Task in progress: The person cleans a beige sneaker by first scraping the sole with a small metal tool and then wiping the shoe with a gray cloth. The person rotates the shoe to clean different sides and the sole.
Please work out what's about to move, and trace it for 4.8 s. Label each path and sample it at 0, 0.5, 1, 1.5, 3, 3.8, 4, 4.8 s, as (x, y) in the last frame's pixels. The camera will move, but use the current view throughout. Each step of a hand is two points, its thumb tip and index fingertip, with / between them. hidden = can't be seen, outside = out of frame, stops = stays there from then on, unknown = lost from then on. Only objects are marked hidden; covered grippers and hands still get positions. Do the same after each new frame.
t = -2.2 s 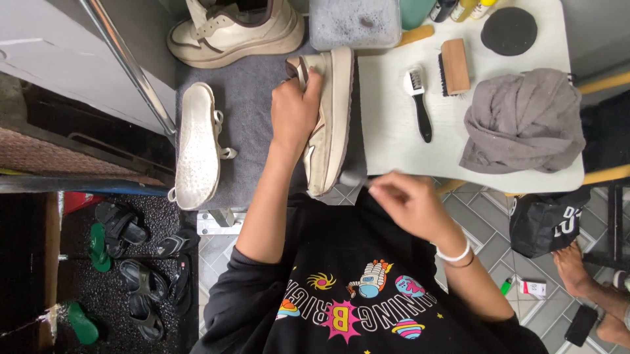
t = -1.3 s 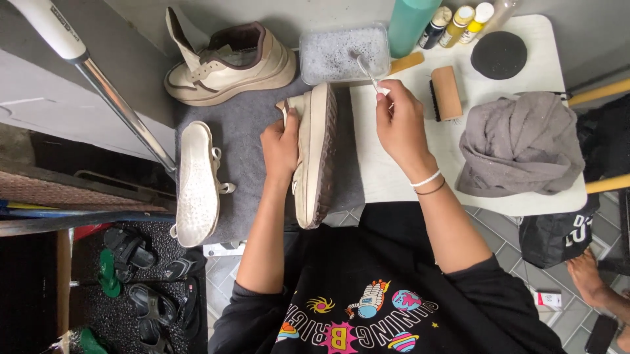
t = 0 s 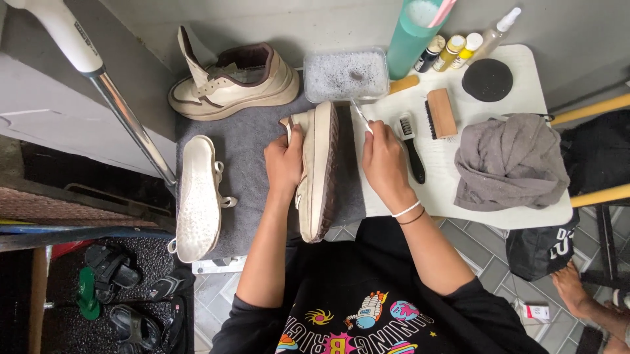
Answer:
beige sneaker: (316, 169) (315, 168) (307, 178) (264, 199) (328, 189) (355, 189) (356, 187) (352, 235)
clear toothbrush: (362, 118) (373, 116) (349, 124) (337, 113) hidden (368, 141) stops
gray cloth: (510, 162) (510, 162) (510, 162) (510, 162) (510, 162) (525, 180) (507, 186) (476, 246)
left hand: (298, 129)/(301, 154) (298, 128)/(301, 154) (281, 134)/(286, 161) (253, 145)/(268, 159) (295, 163)/(294, 205) (326, 170)/(308, 209) (329, 171)/(309, 208) (331, 185)/(319, 224)
right hand: (369, 132)/(369, 127) (368, 135)/(367, 130) (343, 124)/(344, 119) (341, 123)/(342, 111) (465, 216)/(465, 205) (573, 182)/(622, 170) (544, 195)/(572, 186) (522, 246)/(530, 228)

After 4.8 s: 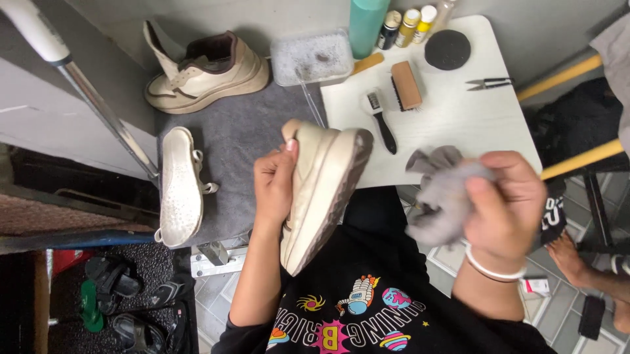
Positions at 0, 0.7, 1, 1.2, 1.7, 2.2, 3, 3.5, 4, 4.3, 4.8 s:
beige sneaker: (318, 192) (332, 194) (334, 186) (339, 181) (347, 155) (352, 156) (349, 135) (339, 113) (326, 114) (326, 127) (333, 121)
gray cloth: (445, 197) (386, 200) (383, 200) (381, 200) (391, 201) (395, 198) (368, 185) (354, 199) (361, 214) (396, 192) (358, 194)
left hand: (293, 145)/(286, 184) (312, 143)/(312, 186) (315, 137)/(313, 183) (320, 137)/(316, 184) (317, 129)/(318, 176) (329, 130)/(322, 172) (330, 122)/(324, 160) (313, 102)/(315, 143) (291, 86)/(301, 119) (293, 89)/(294, 138) (297, 83)/(292, 135)
right hand: (476, 181)/(482, 163) (407, 149)/(387, 139) (392, 155)/(368, 148) (390, 164)/(371, 153) (354, 213)/(338, 205) (438, 150)/(433, 138) (375, 146)/(373, 142) (346, 181)/(341, 180) (349, 201)/(349, 197) (455, 142)/(465, 124) (355, 160)/(347, 150)

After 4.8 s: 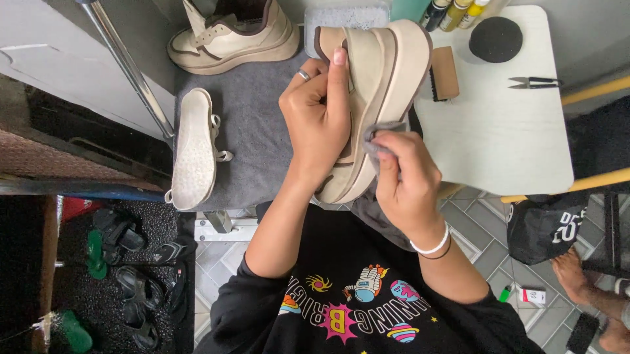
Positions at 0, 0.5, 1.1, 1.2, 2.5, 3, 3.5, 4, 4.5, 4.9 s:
beige sneaker: (372, 106) (377, 81) (369, 85) (365, 85) (344, 96) (353, 99) (385, 118) (382, 123) (376, 129) (375, 135)
gray cloth: (379, 187) (399, 197) (406, 204) (406, 205) (405, 208) (416, 208) (406, 216) (413, 195) (398, 198) (409, 186)
left hand: (341, 59)/(325, 115) (337, 33)/(325, 95) (316, 20)/(306, 79) (312, 19)/(305, 77) (296, 31)/(318, 41) (303, 41)/(302, 89) (347, 57)/(332, 105) (341, 64)/(329, 114) (337, 74)/(356, 120) (333, 80)/(349, 116)
right hand: (387, 151)/(379, 139) (359, 188)/(351, 184) (361, 189)/(358, 186) (361, 191)/(356, 187) (359, 200)/(356, 194) (364, 203)/(359, 195) (422, 121)/(421, 118) (444, 130)/(438, 129) (424, 143)/(414, 141) (450, 122)/(440, 121)

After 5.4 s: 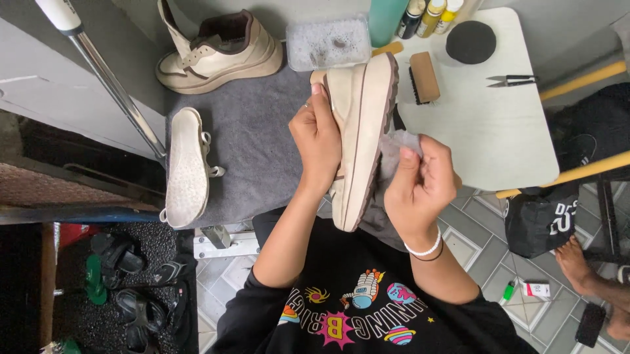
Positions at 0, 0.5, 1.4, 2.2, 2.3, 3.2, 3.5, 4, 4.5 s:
beige sneaker: (358, 136) (360, 139) (354, 146) (349, 140) (347, 136) (354, 134) (348, 127) (358, 130) (346, 123)
gray cloth: (388, 187) (389, 187) (395, 183) (399, 188) (388, 193) (383, 193) (375, 190) (381, 192) (370, 189)
left hand: (316, 91)/(337, 131) (316, 90)/(336, 131) (318, 95)/(331, 136) (307, 90)/(320, 126) (303, 87)/(317, 122) (314, 82)/(330, 129) (307, 76)/(302, 121) (324, 81)/(316, 124) (304, 73)/(302, 121)
right hand: (416, 144)/(408, 142) (416, 150)/(413, 144) (441, 142)/(440, 134) (452, 148)/(443, 142) (416, 153)/(407, 151) (418, 181)/(411, 170) (383, 175)/(377, 162) (404, 186)/(403, 173) (377, 180)/(370, 167)

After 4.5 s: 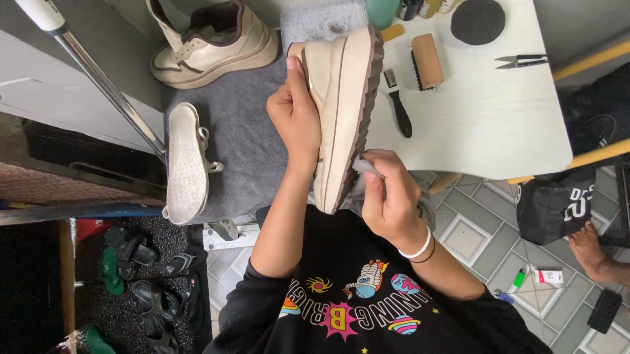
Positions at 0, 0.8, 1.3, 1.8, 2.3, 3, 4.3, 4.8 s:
beige sneaker: (341, 116) (333, 111) (326, 105) (327, 104) (322, 100) (321, 98) (313, 98) (307, 97)
gray cloth: (366, 185) (378, 190) (383, 193) (382, 193) (396, 199) (396, 200) (398, 201) (390, 189)
left hand: (294, 64)/(295, 115) (284, 60)/(290, 110) (270, 61)/(279, 113) (271, 57)/(280, 110) (264, 53)/(274, 106) (262, 51)/(273, 103) (249, 56)/(265, 100) (240, 62)/(266, 95)
right hand: (373, 176)/(366, 162) (365, 190)/(361, 181) (368, 183)/(362, 167) (373, 205)/(370, 188) (350, 203)/(346, 194) (350, 210)/(345, 197) (351, 203)/(346, 190) (437, 176)/(431, 171)

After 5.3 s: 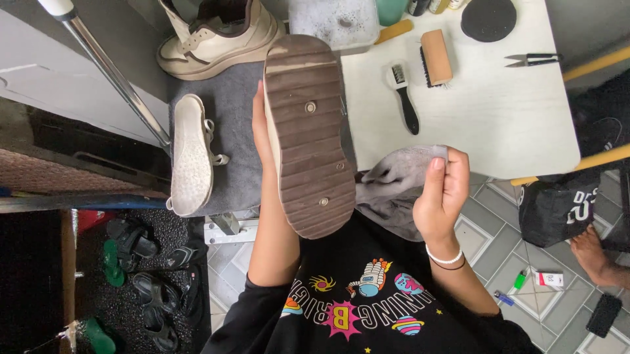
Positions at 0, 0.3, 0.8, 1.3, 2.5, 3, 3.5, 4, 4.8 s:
beige sneaker: (308, 136) (316, 148) (322, 169) (346, 203) (312, 194) (308, 112) (288, 87) (301, 103) (288, 89)
gray cloth: (396, 189) (397, 191) (390, 179) (400, 175) (376, 216) stops
left hand: (251, 77)/(268, 86) (270, 97)/(293, 88) (301, 112)/(320, 111) (329, 144)/(345, 153) (308, 195)/(295, 190) (285, 132)/(280, 146) (212, 57)/(258, 52) (282, 65)/(263, 123) (304, 138)/(268, 164)
right hand: (441, 163)/(430, 161) (452, 158)/(439, 159) (441, 148)/(428, 145) (450, 145)/(437, 143) (406, 206)/(413, 193) (337, 211)/(353, 137) (347, 189)/(366, 100) (324, 173)/(363, 69) (312, 149)/(323, 113)

